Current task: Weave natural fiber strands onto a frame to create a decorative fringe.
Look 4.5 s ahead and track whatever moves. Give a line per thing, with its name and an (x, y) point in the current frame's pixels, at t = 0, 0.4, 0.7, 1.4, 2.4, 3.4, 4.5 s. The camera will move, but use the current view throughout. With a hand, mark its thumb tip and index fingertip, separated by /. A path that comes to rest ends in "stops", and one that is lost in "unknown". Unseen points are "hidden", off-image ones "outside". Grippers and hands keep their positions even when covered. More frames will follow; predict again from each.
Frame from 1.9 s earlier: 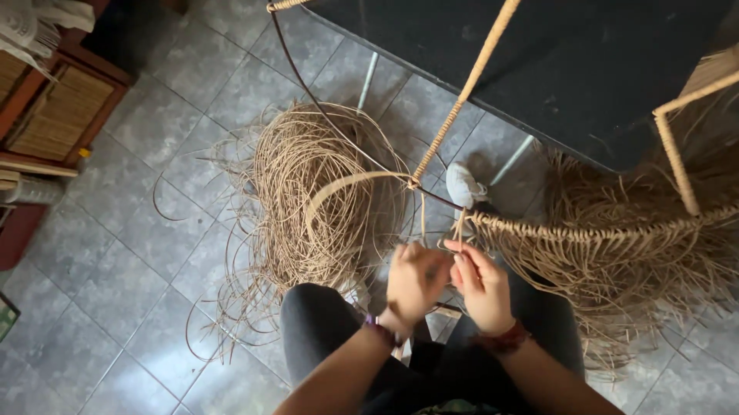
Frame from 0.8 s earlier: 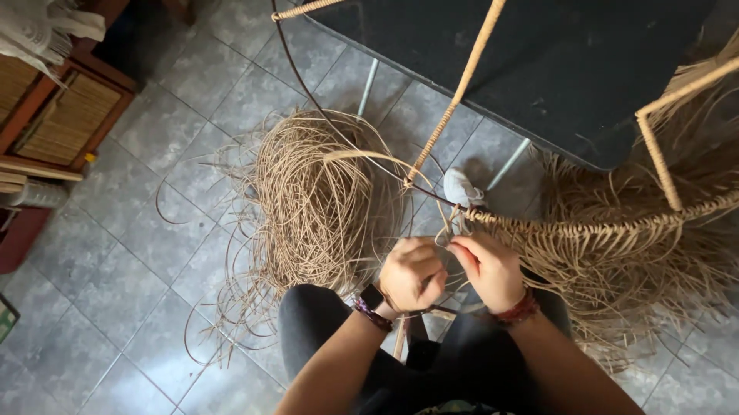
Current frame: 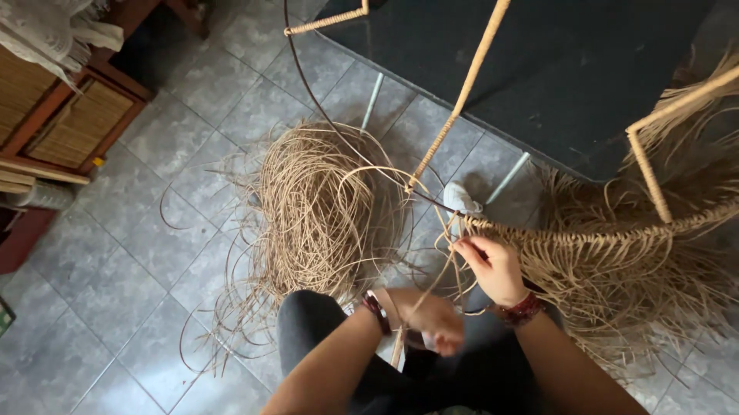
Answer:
tan fiber strand: (450, 251) (451, 245) (453, 244) (453, 249) (451, 243) (451, 228) (444, 238)
left hand: (443, 323)/(457, 333) (473, 326)/(458, 345) (470, 320)/(454, 335) (464, 303)/(456, 309) (460, 251)/(453, 246) (461, 168)/(456, 175) (445, 247)/(447, 267)
right hand: (457, 242)/(456, 242) (462, 244)/(457, 240) (458, 247)/(454, 242) (461, 248)/(456, 242) (465, 251)/(464, 241) (454, 272)/(446, 267) (450, 219)/(456, 211)

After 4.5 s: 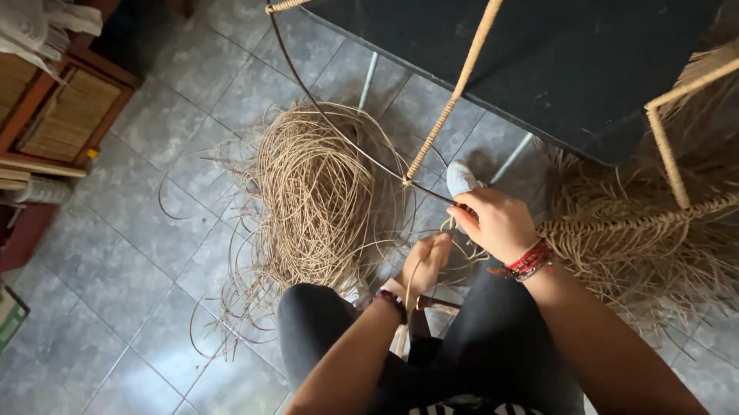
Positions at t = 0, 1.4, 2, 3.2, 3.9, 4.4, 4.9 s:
tan fiber strand: (445, 231) (469, 215) (476, 251) (708, 376) (520, 266) hidden hidden
left hand: (446, 239)/(448, 259) (479, 217)/(469, 200) (509, 260)/(509, 252) (639, 321)/(653, 337) (541, 307)/(543, 292) (325, 254)/(329, 249) (281, 237)/(285, 236)
right hand: (450, 212)/(456, 203) (509, 207)/(493, 207) (525, 298)/(507, 304) outside (559, 345)/(576, 314) (362, 269)/(362, 239) (333, 214)/(337, 211)

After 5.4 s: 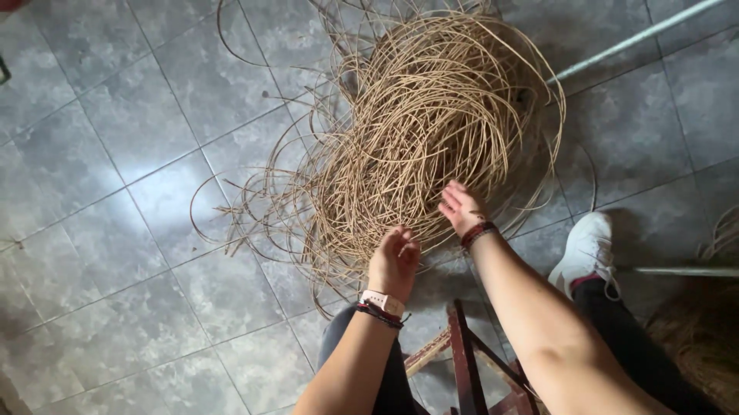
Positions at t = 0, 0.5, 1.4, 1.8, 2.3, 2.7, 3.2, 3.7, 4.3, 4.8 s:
tan fiber strand: hidden hidden hidden (505, 141) (516, 395) outside outside outside outside outside
left hand: (400, 232)/(404, 229) (452, 255)/(467, 253) (425, 212)/(437, 207) (421, 228)/(432, 225) (489, 333)/(510, 346) outside outside outside outside outside
right hand: (453, 186)/(452, 183) (482, 306)/(483, 301) (487, 131)/(492, 124) (514, 133)/(511, 132) outside outside outside outside outside outside

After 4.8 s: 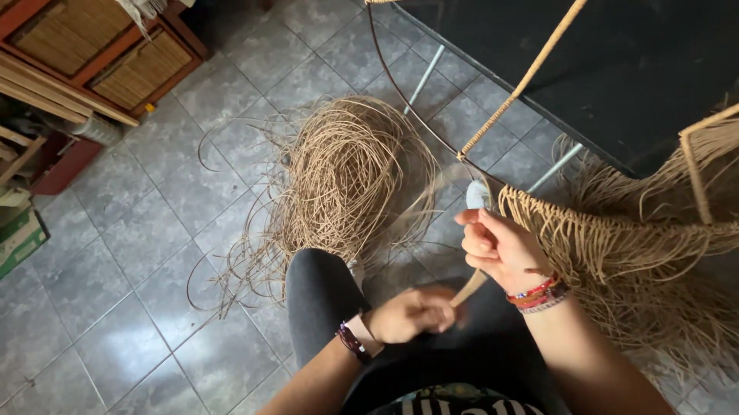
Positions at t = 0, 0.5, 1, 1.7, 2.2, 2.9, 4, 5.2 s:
tan fiber strand: (469, 286) (447, 249) (428, 236) (424, 243) (463, 249) (533, 282) (437, 289) (495, 199)
left hand: (455, 309)/(451, 328) (446, 260)/(453, 287) (424, 211)/(453, 209) (413, 207)/(435, 219) (386, 196)/(405, 214) (469, 280)/(469, 251) (502, 286)/(491, 266) (446, 184)/(448, 163)
right hand: (476, 215)/(457, 228) (472, 218)/(455, 204) (462, 276)/(463, 291) (466, 286)/(461, 301) (517, 290)/(518, 308) (614, 326)/(608, 330) (510, 275)/(511, 275) (534, 199)/(525, 196)

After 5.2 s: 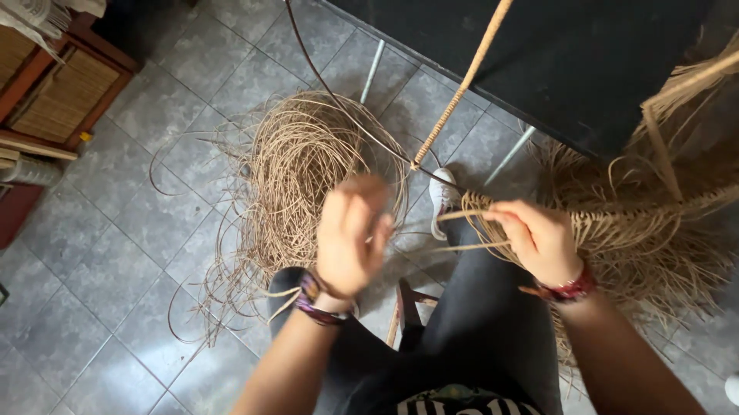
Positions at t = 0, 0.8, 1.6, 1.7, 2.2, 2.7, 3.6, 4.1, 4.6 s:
tan fiber strand: (456, 217) (451, 221) (448, 212) (454, 224) (447, 233) (451, 237) (446, 226) (443, 223) (445, 219)
left hand: (396, 219)/(396, 194) (445, 234)/(440, 236) (464, 207)/(460, 197) (455, 240)/(450, 228) (436, 259)/(442, 243) (442, 278)/(443, 301) (460, 295)/(447, 317) (449, 269)/(439, 280) (436, 272)/(423, 277)
right hand: (497, 213)/(488, 209) (451, 236)/(455, 213) (462, 228)/(465, 223) (459, 231)/(457, 233) (451, 228)/(453, 227) (453, 222)/(449, 224) (454, 222)/(447, 226) (454, 225)/(449, 228) (457, 216)/(449, 216)

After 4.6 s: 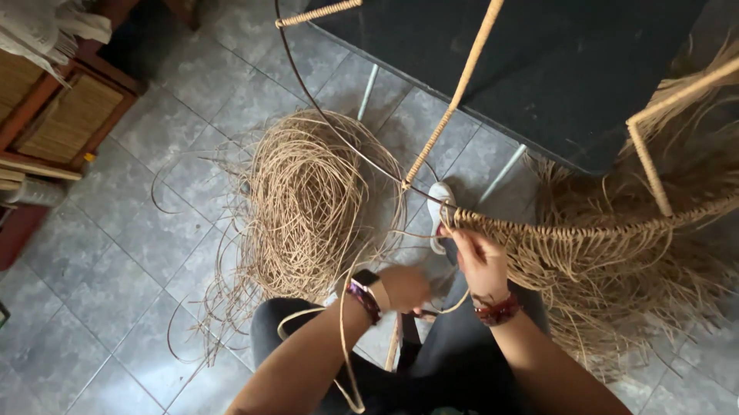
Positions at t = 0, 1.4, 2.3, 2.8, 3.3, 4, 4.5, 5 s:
tan fiber strand: hidden hidden hidden hidden hidden (353, 228) (329, 218) (317, 245)
left hand: (436, 287)/(423, 293) (454, 157)/(445, 163) (448, 253)/(460, 266) (447, 281)/(453, 266) (280, 239)/(287, 233) (286, 248)/(294, 242) (313, 250)/(325, 246) (295, 254)/(311, 242)
right hand: (455, 231)/(447, 232) (454, 265)/(442, 269) (458, 223)/(463, 210) (447, 216)/(443, 202) (334, 239)/(328, 231) (351, 220)/(352, 223) (327, 215)/(328, 211) (320, 286)/(321, 279)

